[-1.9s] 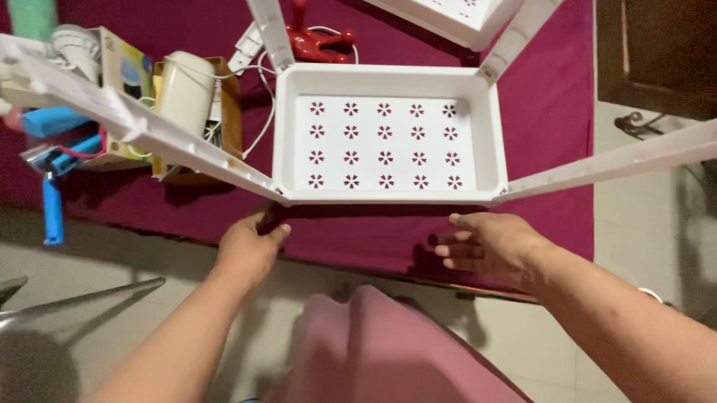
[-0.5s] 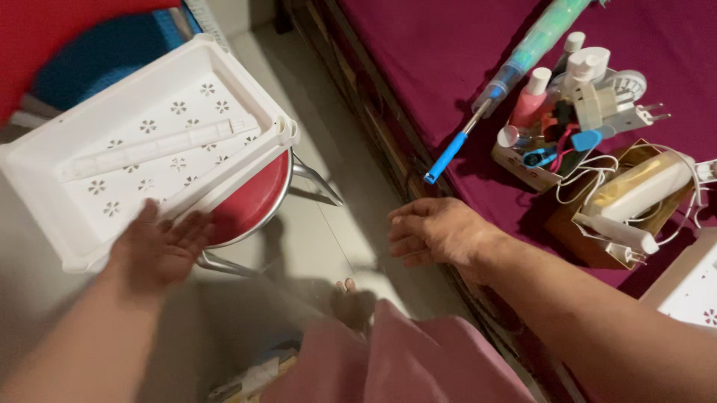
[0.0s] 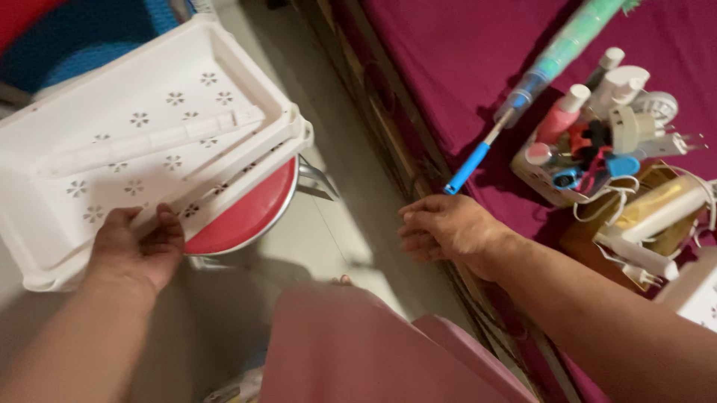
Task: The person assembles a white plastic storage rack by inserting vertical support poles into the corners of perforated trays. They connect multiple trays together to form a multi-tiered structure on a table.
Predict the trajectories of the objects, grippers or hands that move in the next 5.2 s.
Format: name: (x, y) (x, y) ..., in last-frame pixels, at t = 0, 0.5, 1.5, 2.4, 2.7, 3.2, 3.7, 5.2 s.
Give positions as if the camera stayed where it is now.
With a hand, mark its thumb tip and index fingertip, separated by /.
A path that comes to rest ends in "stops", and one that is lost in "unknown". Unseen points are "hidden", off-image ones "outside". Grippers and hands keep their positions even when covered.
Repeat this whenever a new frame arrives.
white perforated plastic tray: (140, 151) (290, 131) (79, 89) outside outside outside outside outside
white plastic support pole: (151, 143) (280, 107) (358, 120) hidden hidden hidden hidden hidden
left hand: (137, 214)/(153, 212) (236, 192)/(243, 200) (110, 138)/(131, 142) outside/(2, 261) (71, 125)/(136, 112) outside outside outside
right hand: (408, 213)/(403, 212) (370, 156)/(380, 117) (406, 149)/(403, 139) (189, 102)/(158, 78) outside unknown

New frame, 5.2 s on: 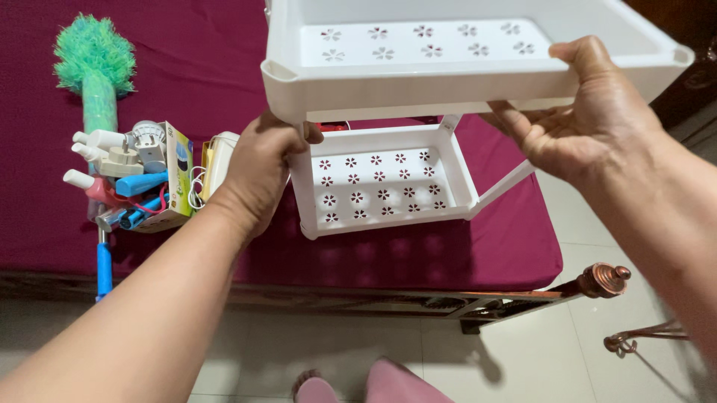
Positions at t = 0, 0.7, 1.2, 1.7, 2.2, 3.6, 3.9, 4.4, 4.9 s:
white perforated plastic tray: (454, 50) (470, 53) (468, 49) (471, 49) (479, 50) (480, 62) (478, 68) (472, 71) (463, 79)
left hand: (303, 132)/(318, 124) (307, 67)/(308, 77) (294, 67)/(310, 75) (302, 65)/(312, 63) (290, 69)/(303, 66) (266, 69)/(328, 86) (274, 69)/(327, 64) (309, 69)/(313, 79) (296, 83)/(309, 115)
right hand: (551, 50)/(522, 81) (553, 52)/(523, 77) (556, 40)/(528, 72) (562, 42)/(527, 71) (570, 34)/(533, 69) (573, 58)/(541, 80) (565, 66)/(537, 88) (555, 71)/(532, 101) (545, 85)/(525, 117)

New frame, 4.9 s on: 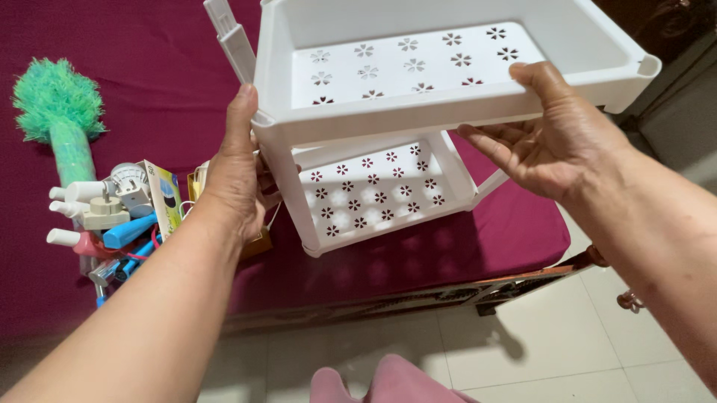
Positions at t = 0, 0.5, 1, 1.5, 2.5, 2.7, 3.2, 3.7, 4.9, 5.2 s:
white perforated plastic tray: (426, 67) (422, 94) (354, 144) (389, 151) (375, 137) (386, 145) (352, 124) (363, 128) (360, 161) (354, 152)
left hand: (244, 94)/(277, 122) (436, 96)/(420, 56) (500, 185)/(499, 121) (493, 186)/(507, 123) (393, 202)/(377, 131) (245, 177)/(176, 147) (134, 139)/(138, 157) (143, 137)/(160, 156) (214, 209)/(212, 208) (221, 218)/(213, 216)
right hand: (512, 65)/(501, 100) (508, 100)/(508, 125) (479, 208)/(475, 194) (472, 212)/(476, 163) (477, 203)/(480, 150) (482, 201)/(482, 163) (478, 210)/(471, 181) (471, 206)/(473, 182) (466, 201)/(470, 196) (462, 204)/(467, 201)

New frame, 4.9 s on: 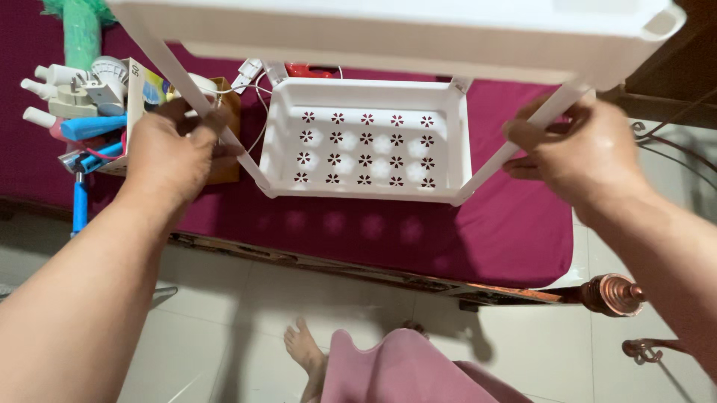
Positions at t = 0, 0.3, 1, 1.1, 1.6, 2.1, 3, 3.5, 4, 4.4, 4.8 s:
white perforated plastic tray: (392, 28) (385, 18) outside outside outside outside outside (456, 14) (415, 30) (440, 18) (477, 6)
left hand: (225, 106)/(224, 107) (233, 119)/(226, 118) (261, 174)/(239, 149) (274, 186)/(251, 160) (411, 81)/(425, 47) (579, 22)/outside (585, 73)/(562, 31) outside outside outside outside
right hand: (513, 128)/(519, 124) (506, 131)/(513, 130) (506, 130)/(509, 117) (509, 131)/(511, 111) (528, 119)/(523, 97) (548, 108)/(542, 78) (573, 110)/(558, 83) (574, 105)/(552, 85) outside outside outside

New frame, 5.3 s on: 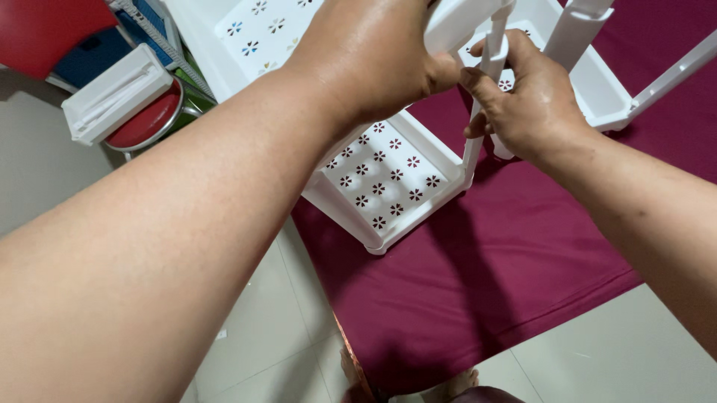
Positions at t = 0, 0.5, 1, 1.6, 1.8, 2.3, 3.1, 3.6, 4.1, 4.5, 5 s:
white perforated plastic tray: (297, 34) (291, 22) (291, 20) (291, 25) (298, 17) (326, 39) (295, 93) (295, 93) (273, 99) (285, 84) (271, 96)
left hand: (467, 76)/(452, 7) (458, 71)/(431, 26) (446, 82)/(433, 19) (462, 88)/(451, 42) (466, 106)/(455, 42) (481, 142)/(503, 53) (350, 174)/(319, 157) (254, 145)/(312, 126) (232, 149)/(329, 139) (248, 134)/(331, 150) (250, 127)/(331, 144)
right hand: (468, 78)/(476, 57) (464, 81)/(469, 62) (463, 84)/(476, 66) (468, 81)/(496, 67) (469, 85)/(503, 58) (488, 96)/(490, 73) (473, 70)/(489, 56) (419, 121)/(420, 119) (346, 15)/(353, 66) (376, 8)/(368, 39) (350, 9)/(345, 51)

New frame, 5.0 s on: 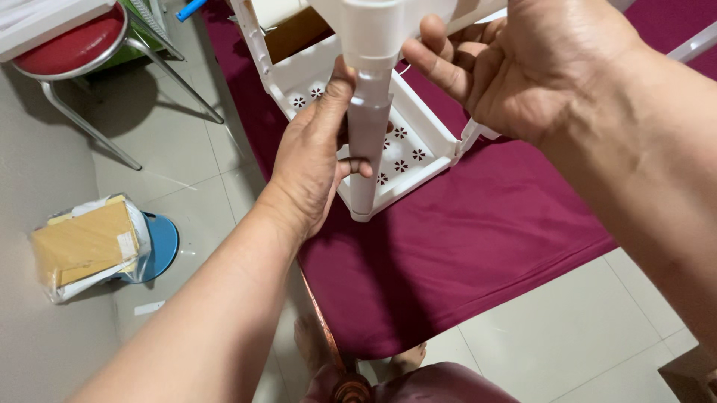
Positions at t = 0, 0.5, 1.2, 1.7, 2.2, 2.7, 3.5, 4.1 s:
white perforated plastic tray: (375, 17) (382, 16) (407, 7) (387, 51) (407, 87) (396, 11) outside outside
left hand: (334, 53)/(379, 101) (351, 24)/(409, 70) (343, 49)/(380, 78) (326, 43)/(379, 83) (271, 110)/(319, 116) (146, 114)/(179, 134) outside outside
right hand: outside outside/(426, 31) outside unknown

